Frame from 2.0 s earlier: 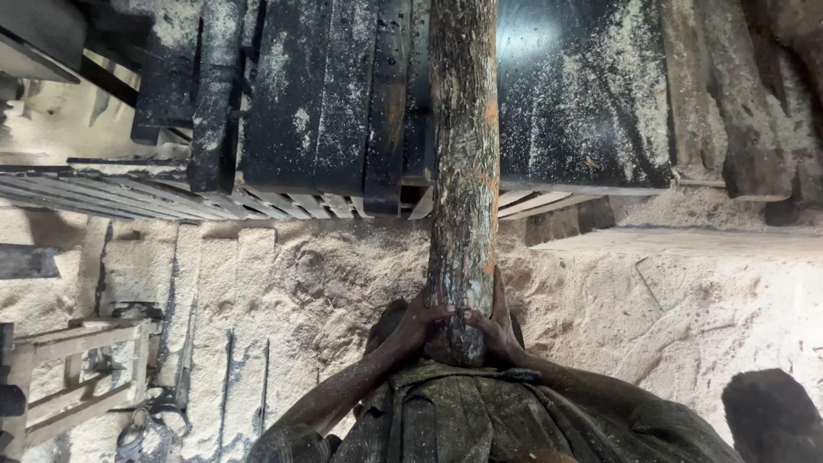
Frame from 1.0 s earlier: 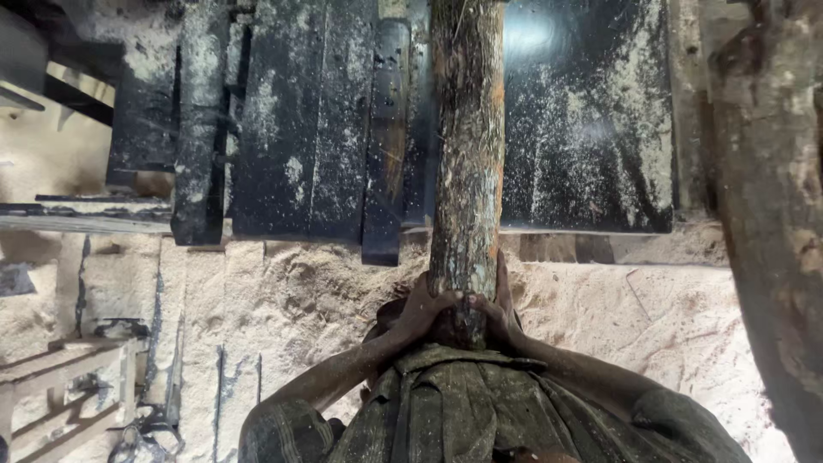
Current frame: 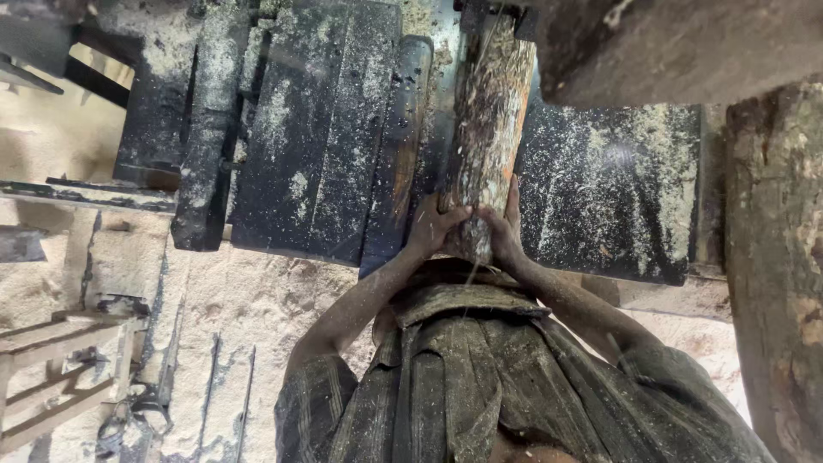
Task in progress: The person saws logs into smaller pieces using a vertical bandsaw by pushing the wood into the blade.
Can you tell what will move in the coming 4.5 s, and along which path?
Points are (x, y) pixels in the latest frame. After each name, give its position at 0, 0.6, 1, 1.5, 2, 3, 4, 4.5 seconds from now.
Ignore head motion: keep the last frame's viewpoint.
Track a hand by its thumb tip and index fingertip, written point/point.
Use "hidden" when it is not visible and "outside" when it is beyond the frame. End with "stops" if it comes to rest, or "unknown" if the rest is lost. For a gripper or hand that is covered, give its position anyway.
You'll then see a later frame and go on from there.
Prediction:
mossy log with orange and pale blue patches: (489, 129) (484, 135) (473, 105) (461, 21) outside (550, 219) (474, 457) (467, 432)
left hand: (469, 210)/(464, 207) (474, 169)/(456, 142) (448, 180)/(418, 154) (431, 220)/(400, 194) (434, 269)/(424, 245) (538, 310)/(532, 282) outside outside
right hand: (478, 208)/(519, 168) (499, 124)/(522, 103) (493, 58)/(519, 41) outside (578, 182)/(602, 174) (565, 300)/(571, 264) outside outside

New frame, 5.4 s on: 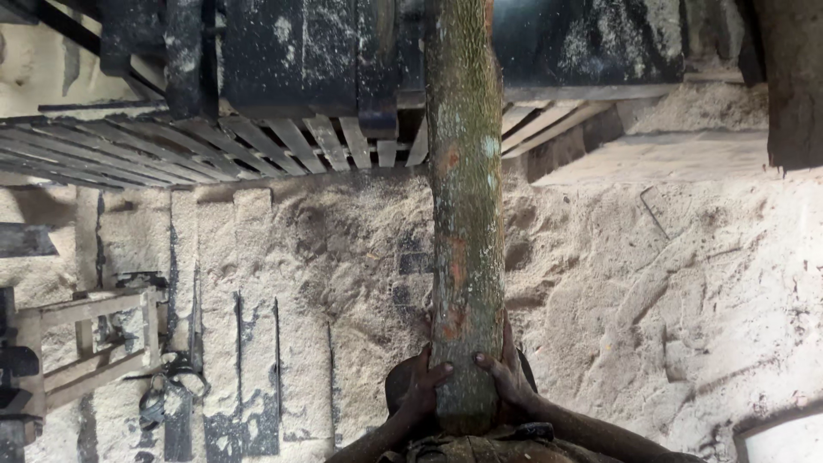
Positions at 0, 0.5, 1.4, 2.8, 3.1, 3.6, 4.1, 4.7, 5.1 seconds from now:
mossy log with orange and pale blue patches: (465, 206) (457, 154) (452, 51) outside outside outside outside outside outside
long dark spacer strip: (375, 62) (375, 62) (375, 62) (375, 62) (375, 62) (356, 47) (395, 105) (365, 24) (349, 34)
left hand: (446, 363)/(435, 342) (442, 311)/(443, 293) (456, 207)/(432, 172) (462, 29)/(422, 9) outside (346, 113)/(342, 113) (385, 190)/(361, 179) (378, 108)/(311, 106) (433, 178)/(394, 159)
right hand: (478, 355)/(493, 306) (473, 297)/(491, 257) (471, 201)/(473, 192) (473, 11)/outside outside outside (382, 158)/(394, 96) (367, 48)/outside outside

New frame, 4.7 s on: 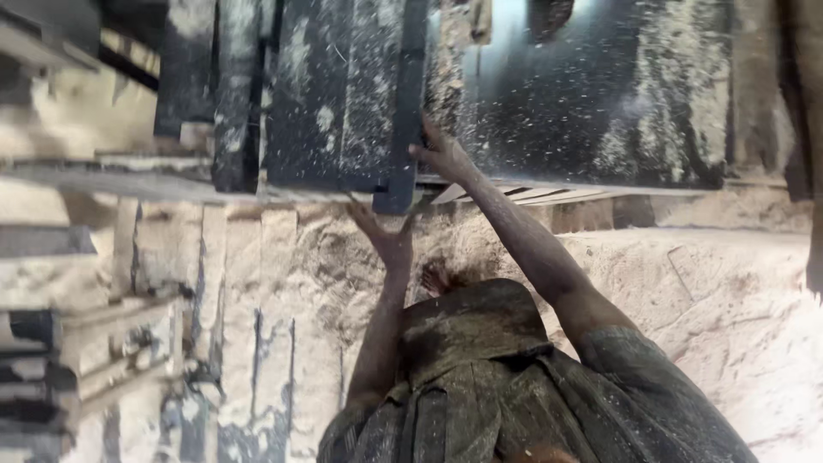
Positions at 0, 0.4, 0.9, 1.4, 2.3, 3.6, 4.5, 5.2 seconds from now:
mossy log with orange and pale blue patches: (543, 59) (571, 83) (553, 275) (535, 428) (526, 381) (486, 230) (468, 119) (466, 42)
long dark spacer strip: (406, 96) (441, 30) stops
left hand: (417, 217)/(351, 205) (463, 281)/(424, 252) (537, 358)/(506, 319) outside outside/(476, 454) (471, 388)/(450, 322) (465, 255)/(429, 205) (458, 153)/(431, 118)
right hand: (412, 153)/(427, 106) (552, 97)/(629, 37) (540, 326)/(590, 279) (534, 461)/(542, 395) (523, 413)/(544, 356) (489, 272)/(506, 226) (472, 260)/(496, 204) (470, 208)/(491, 133)

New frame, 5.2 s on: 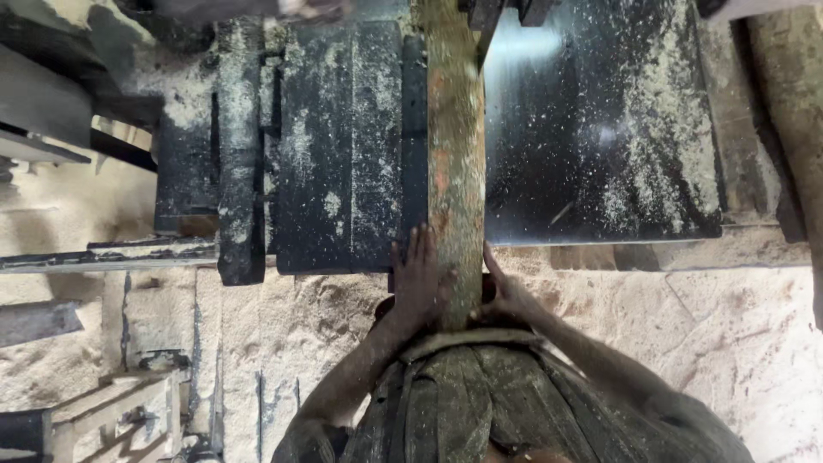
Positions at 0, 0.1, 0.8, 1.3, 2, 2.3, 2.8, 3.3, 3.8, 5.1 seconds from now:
mossy log with orange and pale blue patches: (455, 161) (452, 150) (441, 98) (456, 26) hidden hidden hidden hidden hidden hidden
greenish log with brown knots: (792, 109) (792, 109) (792, 109) (792, 109) (756, 188) (726, 180) (612, 167) (577, 154) (536, 171) (546, 441)
left hand: (456, 266)/(425, 230) (453, 243)/(422, 208) (431, 97)/(405, 73) (416, 101)/(388, 74) (546, 257)/(521, 226) (640, 280)/(631, 238) (639, 290)/(577, 248) (576, 292)/(582, 265) (540, 266)/(531, 254) outside
right hand: (472, 316)/(487, 242) (475, 289)/(490, 223) (456, 143)/(461, 140) (628, 245)/(623, 236) outside/(813, 292) (800, 332)/outside (670, 263)/(663, 246) (628, 267)/(639, 244) (584, 269)/(558, 256) outside

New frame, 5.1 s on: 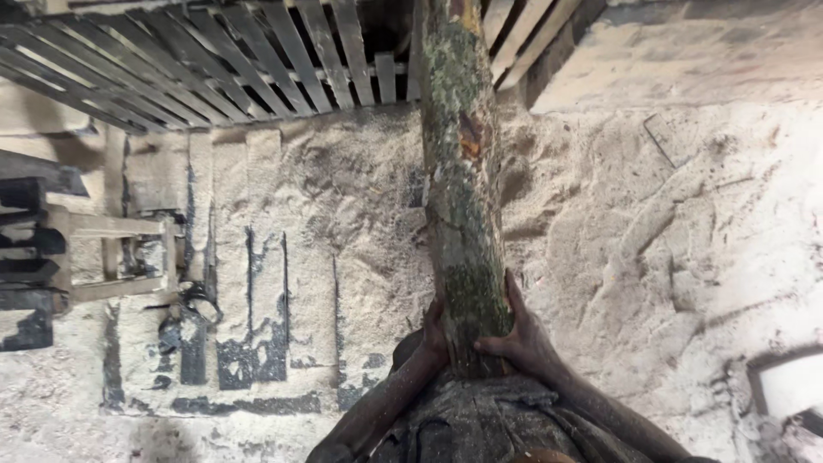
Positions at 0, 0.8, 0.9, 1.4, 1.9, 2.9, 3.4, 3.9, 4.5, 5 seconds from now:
greenish log with brown knots: (462, 180) (462, 173) (464, 162) (456, 119) (434, 62) outside outside outside outside outside
left hand: (436, 297)/(471, 287) (439, 283)/(470, 274) (439, 274)/(471, 265) (435, 235)/(463, 226) (415, 176)/(449, 175) (423, 104)/(455, 109) (416, 37)/(443, 41) outside outside outside
right hand: (475, 346)/(515, 269) (476, 334)/(513, 260) (474, 326)/(513, 251) (468, 286)/(506, 213) (446, 219)/(483, 151) (450, 117)/(485, 47) (442, 56)/outside outside outside outside

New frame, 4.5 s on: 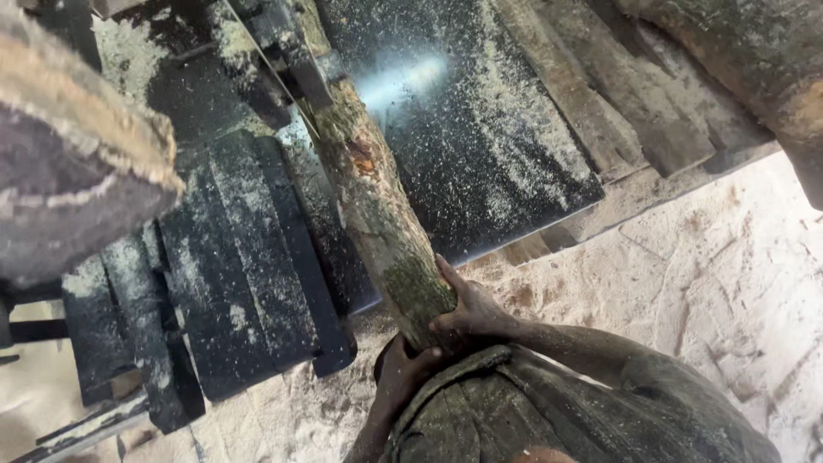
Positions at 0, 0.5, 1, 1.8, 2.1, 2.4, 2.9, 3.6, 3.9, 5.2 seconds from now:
greenish log with brown knots: (373, 193) (383, 174) (357, 146) (352, 53) (368, 70) (422, 142) (473, 310) outside outside (505, 453)
left hand: (437, 355)/(428, 329) (423, 277)/(413, 271) (389, 223)/(375, 213) (354, 251)/(341, 246) (404, 269)/(393, 258) (432, 268)/(434, 256) (469, 417)/(504, 397) outside outside outside
right hand: (437, 328)/(445, 256) (429, 250)/(433, 192) (379, 184)/(389, 130) (389, 70)/(384, 63) (412, 100)/(413, 94) (480, 222)/(491, 198) (512, 361)/(520, 314) outside/(555, 434) outside/(550, 456) outside/(539, 428)

